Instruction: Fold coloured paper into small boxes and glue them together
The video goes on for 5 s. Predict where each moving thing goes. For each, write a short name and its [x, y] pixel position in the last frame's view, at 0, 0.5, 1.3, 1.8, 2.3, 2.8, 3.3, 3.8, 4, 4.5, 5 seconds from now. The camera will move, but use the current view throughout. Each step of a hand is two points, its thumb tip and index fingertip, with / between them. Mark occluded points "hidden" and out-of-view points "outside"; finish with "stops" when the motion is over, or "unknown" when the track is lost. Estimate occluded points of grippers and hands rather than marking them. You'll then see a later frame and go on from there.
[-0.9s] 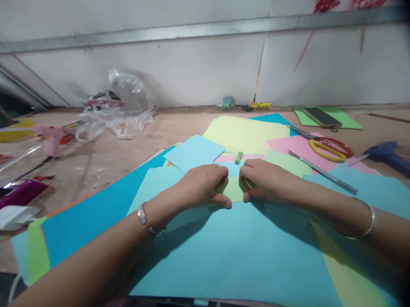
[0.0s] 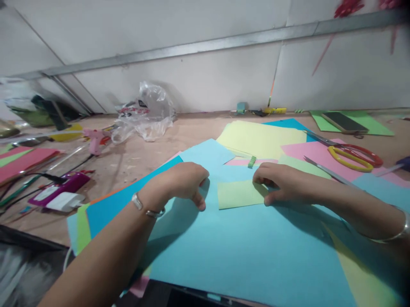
light green paper square: [244, 194] [247, 192] [251, 151] [247, 174] [243, 160] [248, 164] [249, 165] [248, 173] [247, 176] [247, 190] [248, 192]
left hand: [205, 204]/[198, 189] [232, 207]/[232, 181] [235, 164]/[232, 166] [226, 138]/[244, 157] [241, 169]/[247, 160] [237, 153]/[233, 146] [229, 171]/[236, 169] [233, 166]/[234, 175] [233, 169]/[237, 176] [231, 180]/[235, 184] [229, 183]/[238, 187]
right hand: [264, 199]/[259, 188] [267, 201]/[256, 185] [268, 157]/[261, 142] [263, 176]/[254, 181] [263, 163]/[259, 167] [263, 161]/[268, 171] [261, 160]/[263, 144] [262, 160]/[260, 164] [262, 162]/[261, 168] [257, 175]/[257, 182] [257, 178]/[257, 184]

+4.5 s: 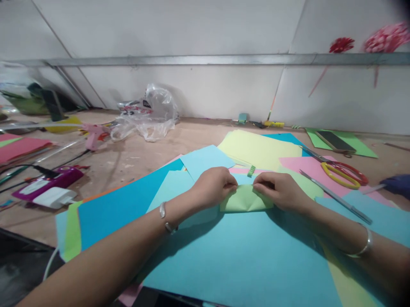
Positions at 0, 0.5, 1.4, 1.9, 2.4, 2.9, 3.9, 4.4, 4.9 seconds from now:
left hand: [232, 187]/[235, 192] [229, 190]/[237, 195] [226, 197]/[241, 215] [238, 210]/[235, 209] [224, 216]/[221, 207] [225, 208]/[241, 217] [262, 228]/[263, 211] [251, 247]/[244, 211] unknown

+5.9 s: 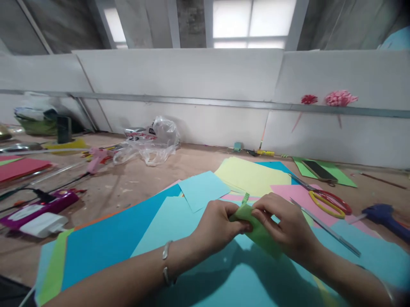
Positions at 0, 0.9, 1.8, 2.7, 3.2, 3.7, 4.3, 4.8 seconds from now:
light green paper square: [258, 229] [268, 234] [256, 239] [253, 270] [250, 265] [276, 199] [249, 197] [250, 210]
left hand: [247, 229]/[242, 233] [254, 218]/[252, 229] [249, 212]/[246, 191] [252, 252]/[245, 256] [251, 243]/[238, 249] [237, 204]/[234, 214] [242, 197]/[237, 204] [261, 235]/[244, 184]
right hand: [256, 208]/[255, 219] [257, 204]/[257, 211] [257, 205]/[261, 217] [255, 236]/[253, 239] [253, 217]/[256, 229] [278, 178]/[281, 183] [260, 192]/[255, 190] [262, 206]/[264, 218]

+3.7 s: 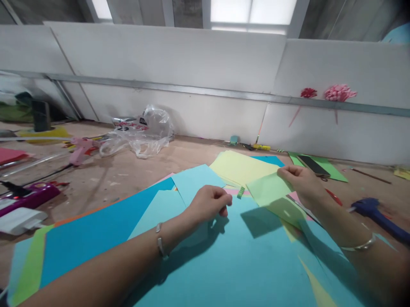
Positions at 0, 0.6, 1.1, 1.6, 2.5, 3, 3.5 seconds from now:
light green paper square: [272, 193] [244, 191] [245, 204] [232, 204] [229, 215] [229, 222] [228, 213]
left hand: [233, 198]/[229, 208] [238, 191]/[233, 198] [256, 229]/[240, 178] unknown
right hand: [274, 171]/[277, 177] [256, 185]/[251, 183] [258, 200]/[260, 212] [246, 220]/[245, 225] [244, 225]/[240, 229] unknown

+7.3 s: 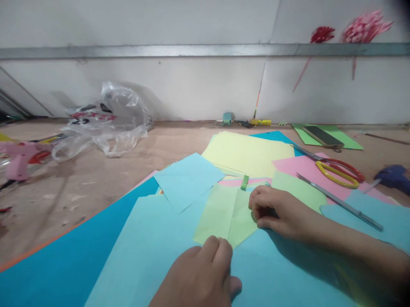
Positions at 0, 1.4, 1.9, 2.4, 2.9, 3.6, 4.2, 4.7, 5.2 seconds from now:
light green paper square: [231, 215] [238, 213] [242, 220] [240, 218] [239, 218] [238, 213] [240, 214] [240, 212] [252, 233]
left hand: [217, 270]/[224, 261] [229, 235]/[223, 236] [227, 258]/[224, 266] [228, 272]/[236, 249] [230, 274]/[243, 252] [247, 292]/[242, 247] [249, 298]/[240, 252] outside/[244, 251] [236, 285]/[240, 247]
right hand: [266, 220]/[263, 223] [260, 205]/[250, 209] [261, 251]/[260, 252] [243, 226]/[258, 229] [239, 227]/[258, 228] [242, 237]/[261, 225] [252, 232]/[263, 225] [259, 228]/[266, 223] [271, 191]/[248, 190]

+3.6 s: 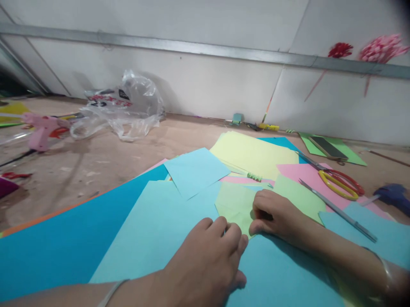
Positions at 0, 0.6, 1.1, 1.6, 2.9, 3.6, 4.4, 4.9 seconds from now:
light green paper square: [241, 207] [242, 209] [242, 207] [252, 227] [239, 217] [239, 215] stops
left hand: [242, 279]/[241, 239] [244, 285]/[239, 243] outside/[242, 243] [233, 272]/[240, 238] [233, 271]/[234, 247] [234, 268]/[236, 249] [240, 283]/[236, 255] [235, 288]/[234, 255]
right hand: [243, 229]/[261, 221] [252, 227]/[263, 222] [259, 224]/[266, 220] [273, 191]/[252, 188] [252, 221]/[260, 229] [248, 221]/[259, 229] [251, 220]/[258, 225] [262, 222]/[268, 218]

